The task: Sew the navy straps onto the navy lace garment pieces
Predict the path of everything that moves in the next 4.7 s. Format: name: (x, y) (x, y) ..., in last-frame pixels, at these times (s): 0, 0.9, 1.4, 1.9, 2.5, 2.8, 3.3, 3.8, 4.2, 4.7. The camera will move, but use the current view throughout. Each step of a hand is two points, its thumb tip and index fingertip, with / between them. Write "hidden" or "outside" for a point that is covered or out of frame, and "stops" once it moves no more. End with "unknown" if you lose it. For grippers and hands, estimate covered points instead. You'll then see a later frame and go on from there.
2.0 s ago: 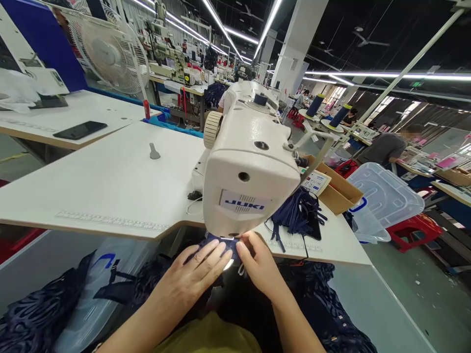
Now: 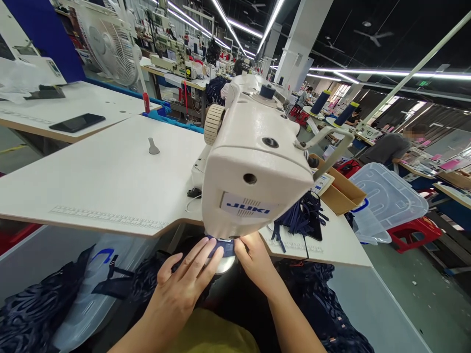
navy lace bra piece: (225, 261) (231, 267) (266, 327) (263, 290) (252, 283) (222, 301) (223, 302) (230, 305) (237, 302) (235, 295)
left hand: (200, 272)/(224, 251) (208, 280)/(228, 263) (227, 314)/(211, 326) (82, 299)/(59, 306) (89, 229)/(95, 230) (217, 275)/(217, 277) (207, 293)/(224, 281) (220, 294)/(228, 279) (226, 295)/(230, 285) (225, 293)/(227, 280)
right hand: (238, 237)/(223, 237) (237, 247)/(240, 244) unknown

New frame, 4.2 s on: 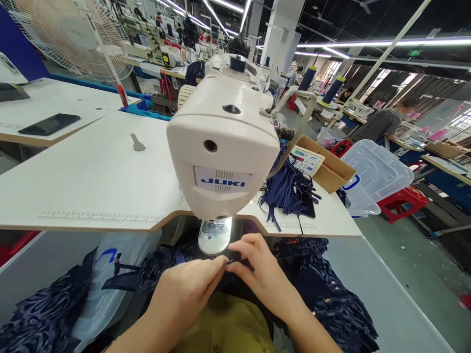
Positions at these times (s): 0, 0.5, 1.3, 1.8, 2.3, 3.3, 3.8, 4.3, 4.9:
navy lace bra piece: (232, 277) (231, 272) (230, 281) (230, 278) (229, 280) (228, 277) (226, 259) (228, 248) (229, 246)
left hand: (221, 272)/(226, 264) (222, 272)/(225, 261) (227, 278)/(223, 287) (225, 279)/(230, 274) (224, 278)/(220, 289) (222, 271)/(222, 276) (209, 262)/(226, 246) (218, 252)/(227, 235) (221, 249)/(226, 236)
right hand: (233, 265)/(227, 251) (239, 255)/(237, 262) (233, 265)/(232, 262) (235, 270)/(235, 275) (231, 273)/(235, 276) (226, 261)/(231, 260) (223, 233)/(227, 221) (229, 215)/(227, 217) (227, 211)/(223, 212)

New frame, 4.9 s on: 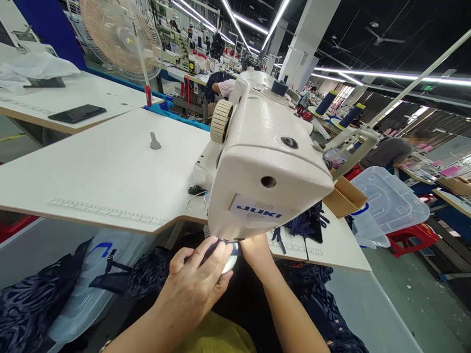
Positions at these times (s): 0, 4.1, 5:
navy lace bra piece: (237, 267) (211, 293) (236, 264)
left hand: (229, 269)/(235, 255) (212, 292)/(204, 275) (216, 276)/(230, 256)
right hand: (237, 226)/(233, 226) (228, 288)/(225, 279) (241, 242)/(232, 244)

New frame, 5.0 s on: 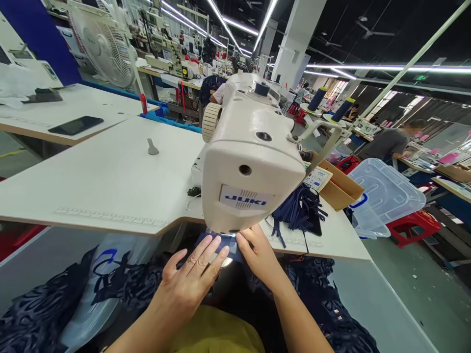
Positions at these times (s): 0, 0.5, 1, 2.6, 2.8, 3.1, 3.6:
navy lace bra piece: (235, 257) (235, 255) (235, 256) (238, 255) (224, 275) (190, 321) (212, 285)
navy lace bra piece: (140, 281) (140, 281) (140, 281) outside outside outside hidden
left hand: (216, 269)/(228, 250) (219, 268)/(229, 246) (205, 271)/(214, 251) (83, 340)/(78, 328) (177, 322)/(179, 302) unknown
right hand: (239, 236)/(231, 240) (238, 233)/(234, 244) (238, 234)/(234, 245) (241, 246)/(244, 245) unknown

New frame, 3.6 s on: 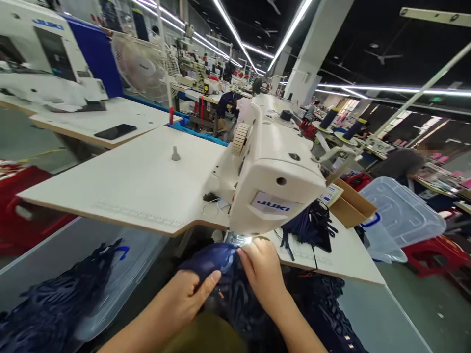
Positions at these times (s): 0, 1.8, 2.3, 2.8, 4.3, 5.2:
navy lace bra piece: (228, 284) (243, 271) (246, 270) (244, 273) (234, 275) (243, 266)
navy strap: hidden hidden hidden (284, 257) (271, 236) (261, 238)
right hand: (243, 252)/(244, 260) (274, 226)/(271, 228) (284, 237)/(284, 238) (286, 248)/(277, 256) (273, 228)/(274, 233) (250, 239)/(251, 234)

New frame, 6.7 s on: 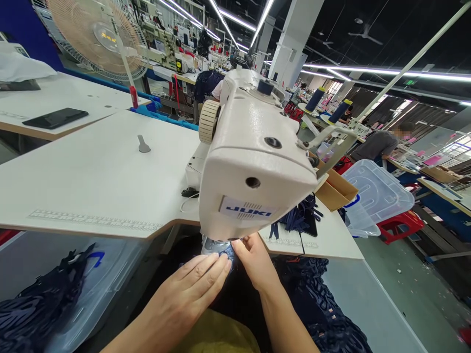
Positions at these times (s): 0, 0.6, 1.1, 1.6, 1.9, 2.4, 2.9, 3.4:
left hand: (206, 286)/(231, 272) (217, 281)/(234, 264) (224, 272)/(234, 254) (228, 268)/(235, 249) (229, 267)/(234, 250) (224, 268)/(228, 249) (223, 271)/(233, 253) (227, 266)/(233, 249)
right hand: (233, 240)/(235, 237) (236, 238)/(237, 239) (233, 231)/(225, 235) (231, 226)/(222, 211) (229, 226)/(222, 209) (228, 226)/(222, 213) (235, 229)/(226, 227) (232, 226)/(222, 223)

